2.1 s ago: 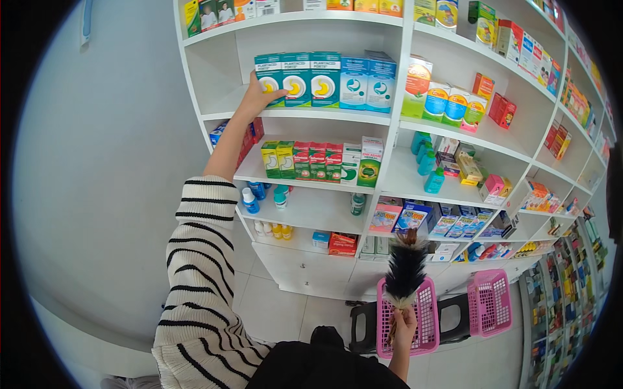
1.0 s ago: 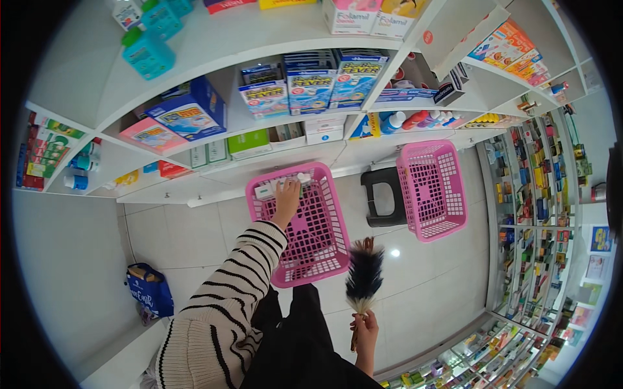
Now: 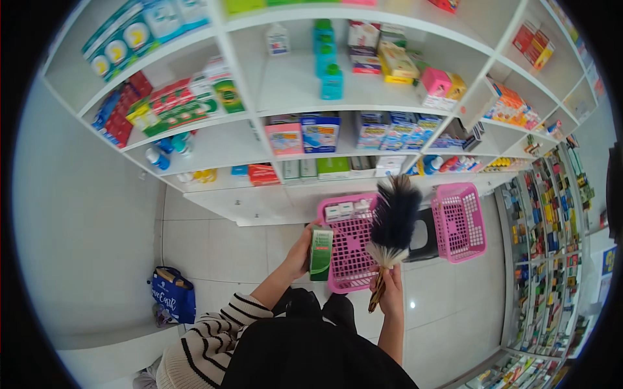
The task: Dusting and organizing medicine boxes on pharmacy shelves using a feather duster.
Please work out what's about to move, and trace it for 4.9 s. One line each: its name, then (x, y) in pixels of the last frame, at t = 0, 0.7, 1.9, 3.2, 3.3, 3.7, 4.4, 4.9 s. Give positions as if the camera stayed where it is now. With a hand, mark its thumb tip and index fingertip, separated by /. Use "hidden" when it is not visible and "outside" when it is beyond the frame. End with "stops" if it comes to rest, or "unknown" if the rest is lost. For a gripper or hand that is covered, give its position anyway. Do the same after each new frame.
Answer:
black feather duster: (392, 229) (227, 265) (231, 269) (233, 275) (239, 243) (228, 304) (253, 244) (246, 271)
green medicine box: (321, 254) (210, 266) (211, 247) (210, 247) (207, 257) (199, 260) (213, 259) hidden
left hand: (307, 229)/(322, 221) (208, 245)/(225, 249) (209, 243)/(227, 237) (206, 243)/(225, 240) (203, 244)/(221, 240) (198, 248)/(221, 247) (210, 246)/(232, 243) (230, 264)/(223, 244)
right hand: (385, 270)/(385, 259) (267, 293)/(260, 280) (264, 288)/(258, 275) (267, 291)/(261, 281) (268, 290)/(261, 280) (264, 300)/(258, 291) (273, 289)/(268, 276) (281, 285)/(276, 274)

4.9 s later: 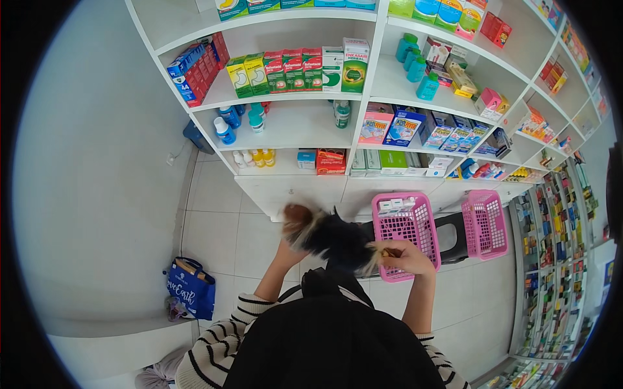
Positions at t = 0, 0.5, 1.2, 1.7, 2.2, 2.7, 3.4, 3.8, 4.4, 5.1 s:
black feather duster: (343, 243) (336, 223) (306, 221) (343, 148) (347, 178) (357, 196) (444, 247) (436, 276) (441, 267) (383, 190)
green medicine box: hidden hidden (277, 190) (227, 144) (219, 77) stops
white and teal Plantacid box: (385, 206) (385, 206) (385, 206) (385, 206) (385, 206) (385, 206) (385, 206) (381, 207) (386, 210) (345, 223)
left hand: (322, 238)/(318, 215) (316, 227)/(312, 203) (267, 194)/(279, 187) (233, 152)/(212, 143) (231, 87)/(218, 70) (241, 91)/(227, 71) (353, 212)/(356, 202) (375, 217)/(376, 205) (381, 215)/(379, 204) (330, 224)/(342, 215)
right hand: (381, 255)/(376, 244) (370, 250)/(364, 238) (343, 220)/(337, 211) (346, 189)/(348, 186) (338, 216)/(340, 214) (342, 231)/(343, 229) (431, 273)/(433, 269) (427, 300)/(428, 297) (430, 291)/(432, 291) (352, 237)/(359, 226)

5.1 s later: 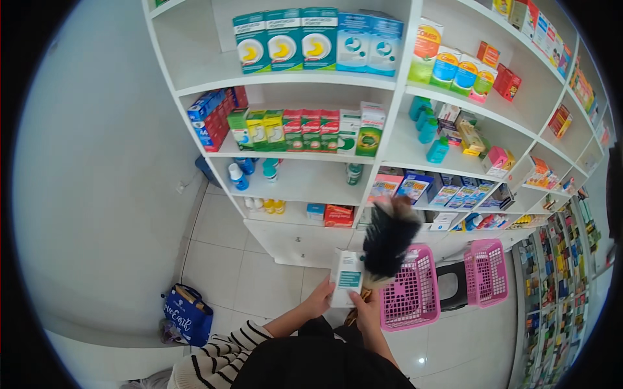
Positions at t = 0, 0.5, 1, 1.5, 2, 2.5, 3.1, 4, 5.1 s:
black feather duster: (386, 250) (317, 297) (305, 316) (321, 279) (310, 314) (323, 287) (357, 256) (335, 267) (297, 319)
white and teal Plantacid box: (348, 279) (299, 264) (304, 271) (310, 270) (311, 273) (306, 280) (302, 277) stops
left hand: (333, 280)/(345, 271) (279, 265)/(304, 261) (286, 267)/(308, 264) (289, 264)/(314, 265) (294, 269)/(314, 269) (287, 269)/(306, 269) (283, 269)/(309, 273) (286, 271)/(307, 271) (285, 271)/(303, 271)
right hand: (352, 292)/(360, 283) (354, 300)/(353, 302) (348, 308)/(344, 307) (353, 309)/(351, 307) (347, 320)/(354, 316) (341, 317)/(346, 311) (344, 294)/(348, 299) (337, 313)/(348, 313) (335, 325)/(349, 321)

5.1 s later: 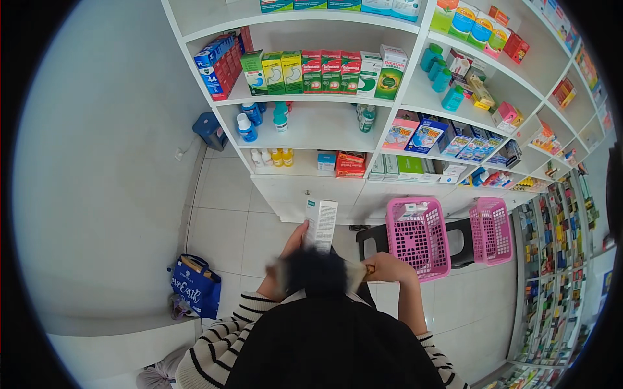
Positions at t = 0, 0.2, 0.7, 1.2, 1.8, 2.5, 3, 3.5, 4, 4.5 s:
black feather duster: (319, 274) (347, 227) (383, 203) (360, 215) (358, 200) (346, 237) (368, 208) (378, 212) (376, 214) (389, 224)
white and teal Plantacid box: (320, 229) (318, 240) (319, 238) (337, 239) (329, 235) (311, 229) (318, 222) (311, 220) (202, 13) outside
left hand: (305, 222)/(323, 221) (303, 221)/(322, 222) (316, 239)/(328, 223) (334, 259)/(328, 222) (330, 248)/(311, 207) (294, 216)/(314, 209) (297, 212)/(317, 206) (299, 217)/(315, 205) (207, 28)/(184, 11) outside
right hand: (360, 277)/(373, 273) (360, 271)/(366, 269) (378, 248)/(378, 246) (383, 253)/(384, 245) (376, 243)/(378, 239) (371, 253)/(371, 249) (375, 250)/(379, 248) (381, 248)/(384, 246) (377, 249)/(380, 251) (383, 260)/(389, 258)

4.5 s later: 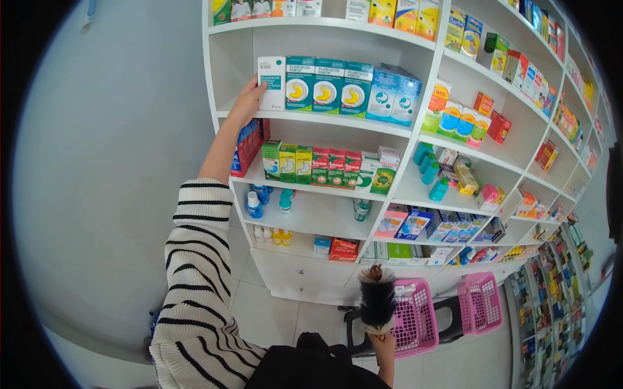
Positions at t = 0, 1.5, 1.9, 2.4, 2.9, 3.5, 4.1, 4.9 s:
black feather duster: (378, 303) (434, 361) (430, 368) (433, 331) (380, 283) (334, 284) (328, 306) (340, 295)
white and teal Plantacid box: (400, 290) (400, 290) (401, 293) (417, 321) (351, 305) (309, 299) (314, 300) (312, 306)
left hand: (269, 85)/(267, 73) (386, 299)/(387, 289) (392, 299)/(393, 294) (406, 329)/(414, 309) (351, 316)/(344, 296) (295, 293)/(311, 288) (300, 294)/(317, 289) (292, 298)/(313, 293)
right hand: (370, 335)/(376, 333) (428, 381)/(433, 385) (427, 387)/outside (414, 354)/(418, 356) (358, 321)/(361, 318) (355, 325)/(348, 320) (361, 338)/(354, 333) (362, 334)/(357, 330)

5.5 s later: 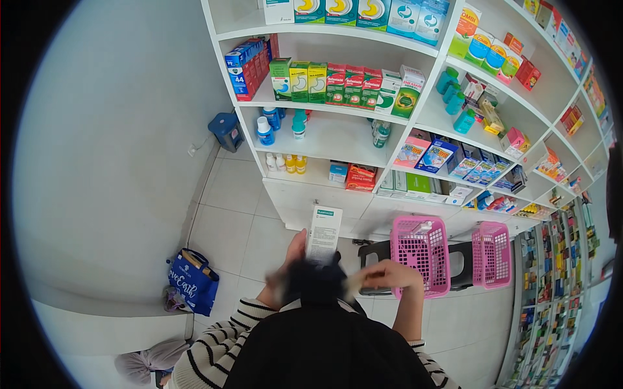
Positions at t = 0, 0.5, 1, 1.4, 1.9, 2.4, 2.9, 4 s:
black feather duster: (321, 282) (341, 252) (355, 228) (323, 284) (375, 209) (359, 211) (385, 211) (377, 199)
white and teal Plantacid box: (324, 233) (331, 236) (329, 243) (317, 234) (330, 241) (328, 238) (307, 225) (282, 196)
left hand: (302, 229)/(327, 230) (313, 231)/(333, 233) (316, 230)/(332, 227) (301, 238)/(322, 238) (326, 257)/(324, 226) (323, 254)/(321, 222) (305, 230)/(294, 204) (265, 189)/(280, 176)
right hand: (366, 281)/(360, 276) (377, 275)/(373, 271) (374, 269)/(369, 263) (369, 278)/(362, 271) (397, 255)/(393, 240) (390, 254)/(386, 241) (391, 251)/(394, 238) (378, 243)/(379, 234)

